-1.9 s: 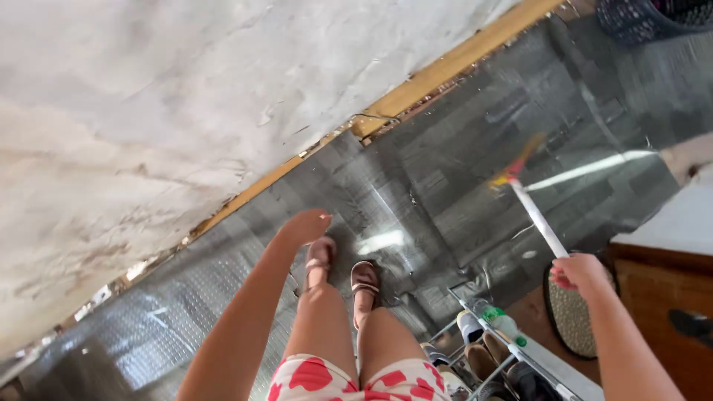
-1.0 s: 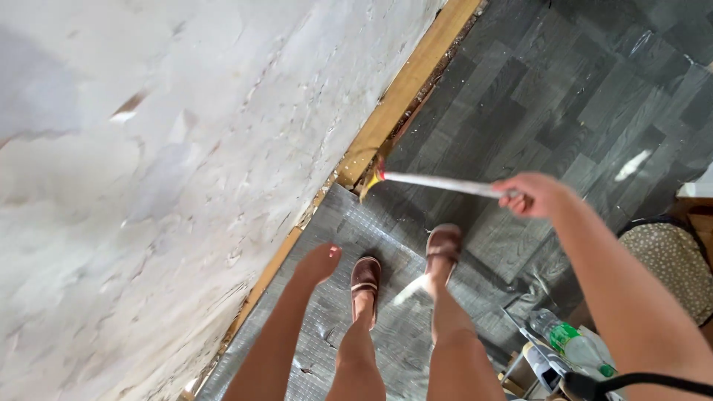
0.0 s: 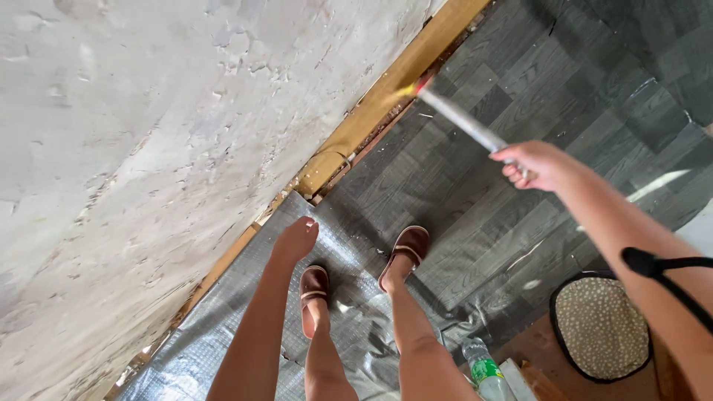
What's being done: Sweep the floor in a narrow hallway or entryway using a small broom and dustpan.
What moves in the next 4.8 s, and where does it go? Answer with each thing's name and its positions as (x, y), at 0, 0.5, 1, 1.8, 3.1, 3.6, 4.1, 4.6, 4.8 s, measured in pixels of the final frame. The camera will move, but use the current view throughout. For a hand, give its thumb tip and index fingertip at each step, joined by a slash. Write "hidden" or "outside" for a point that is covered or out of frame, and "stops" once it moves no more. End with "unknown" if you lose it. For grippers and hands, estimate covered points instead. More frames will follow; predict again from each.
small broom with white handle and yellow bristles: (451, 113) (442, 141) (581, 91) outside outside outside outside outside outside
left hand: (318, 223)/(313, 220) (353, 198)/(347, 196) (398, 176)/(392, 174) (503, 56)/(496, 52) outside outside outside outside outside
right hand: (492, 158)/(492, 160) (509, 162)/(504, 170) (627, 178)/(618, 183) (651, 78)/(637, 77) outside outside outside outside outside

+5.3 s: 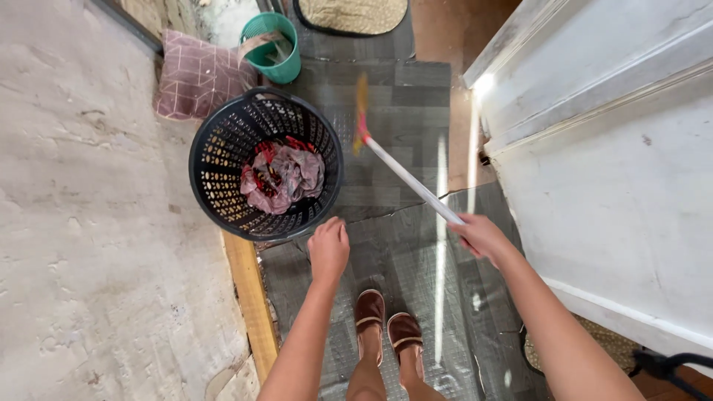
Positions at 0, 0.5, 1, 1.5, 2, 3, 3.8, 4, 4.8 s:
small broom with white handle and yellow bristles: (399, 170) (536, 317) (446, 196) outside (497, 327) (511, 328) (470, 217) (523, 255) (489, 232)
left hand: (342, 226)/(341, 222) (350, 241)/(347, 230) (418, 251)/(415, 248) (446, 283)/(432, 293) (465, 296)/(450, 302) (463, 298)/(453, 298) (408, 262)/(403, 262) (392, 253)/(387, 254) (393, 257)/(387, 249)
right hand: (450, 226)/(446, 222) (554, 349)/(555, 360) (481, 284)/(484, 274) outside outside outside/(543, 393) (526, 293)/(521, 283) (526, 286)/(531, 284) (563, 274)/(557, 258)

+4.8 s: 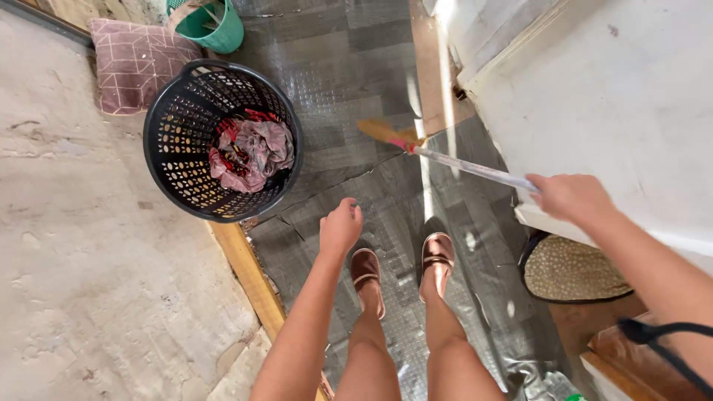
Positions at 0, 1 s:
small broom with white handle and yellow bristles: (455, 164) (580, 197)
left hand: (358, 210)/(353, 202) (509, 202)/(501, 203)
right hand: (533, 193)/(528, 177) (660, 246)/(649, 220)

